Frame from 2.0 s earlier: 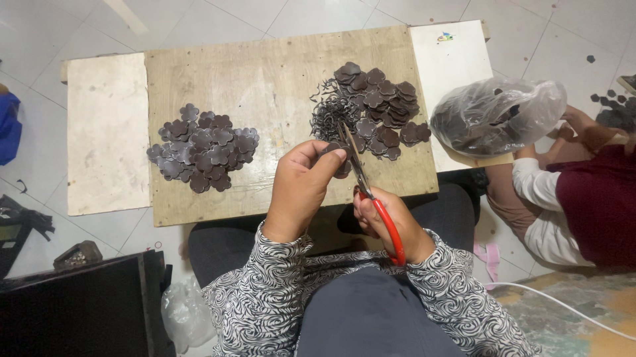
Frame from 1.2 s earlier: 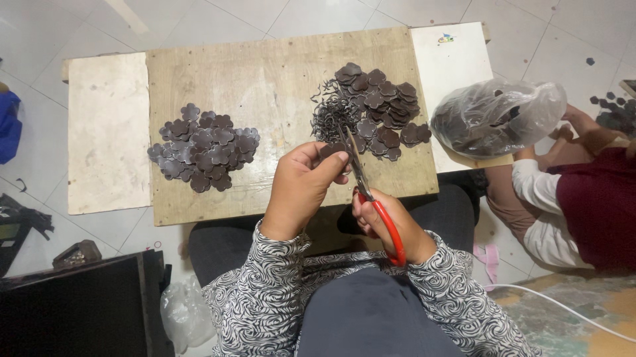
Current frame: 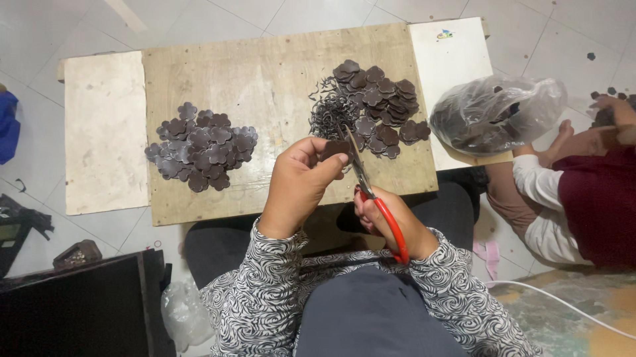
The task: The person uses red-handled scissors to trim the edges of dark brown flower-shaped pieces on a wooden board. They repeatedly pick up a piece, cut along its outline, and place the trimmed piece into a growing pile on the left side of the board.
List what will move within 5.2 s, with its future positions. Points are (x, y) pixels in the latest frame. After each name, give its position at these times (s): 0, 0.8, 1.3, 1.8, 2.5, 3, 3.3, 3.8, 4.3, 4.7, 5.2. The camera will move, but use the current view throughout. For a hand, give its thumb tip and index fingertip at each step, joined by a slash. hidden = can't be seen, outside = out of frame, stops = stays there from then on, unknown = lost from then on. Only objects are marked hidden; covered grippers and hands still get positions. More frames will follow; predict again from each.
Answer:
red-handled scissors: (370, 192) (367, 194) (367, 197) (367, 196) (366, 196) (365, 196) (358, 183) (348, 181) (357, 182) stops
dark brown flower-shaped piece: (337, 152) (334, 149) (336, 153) (335, 152) (338, 153) (339, 152) (328, 148) (315, 141) (334, 152) stops
left hand: (343, 157)/(342, 154) (338, 154)/(330, 136) (342, 161)/(326, 135) (339, 160)/(323, 135) (341, 161)/(329, 145) (342, 160)/(335, 154) (331, 152)/(331, 148) (317, 145)/(318, 142) (333, 154)/(334, 155) stops
right hand: (368, 201)/(363, 216) (363, 200)/(358, 213) (364, 208)/(358, 215) (366, 203)/(364, 219) (365, 206)/(360, 217) (364, 205)/(355, 213) (360, 191)/(347, 202) (351, 190)/(337, 201) (363, 195)/(339, 201) (361, 191)/(347, 202) (359, 190)/(350, 203)

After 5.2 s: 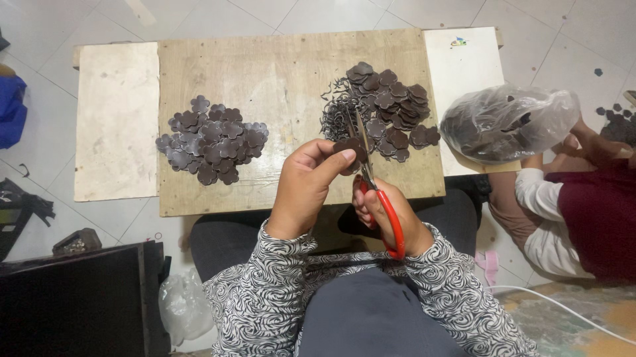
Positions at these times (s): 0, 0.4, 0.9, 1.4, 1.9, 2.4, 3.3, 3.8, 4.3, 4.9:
red-handled scissors: (371, 184) (371, 185) (369, 186) (366, 186) (370, 178) (364, 191) (368, 199) (368, 200) (364, 198) (358, 202)
dark brown flower-shaped piece: (349, 154) (344, 152) (336, 150) (329, 143) (330, 144) (337, 145) (339, 157) (339, 157) (329, 156) (323, 157)
left hand: (347, 155)/(349, 155) (342, 152)/(342, 152) (335, 149)/(337, 148) (335, 146)/(333, 144) (331, 145)/(333, 142) (341, 150)/(343, 143) (344, 163)/(340, 151) (344, 164)/(340, 153) (337, 164)/(330, 149) (330, 165)/(323, 150)
right hand: (370, 191)/(359, 204) (368, 192)/(363, 208) (363, 192)/(358, 207) (358, 191)/(358, 208) (366, 185)/(360, 203) (358, 206)/(347, 208) (368, 218)/(349, 214) (368, 216)/(355, 218) (364, 217)/(356, 220) (365, 225)/(346, 220)

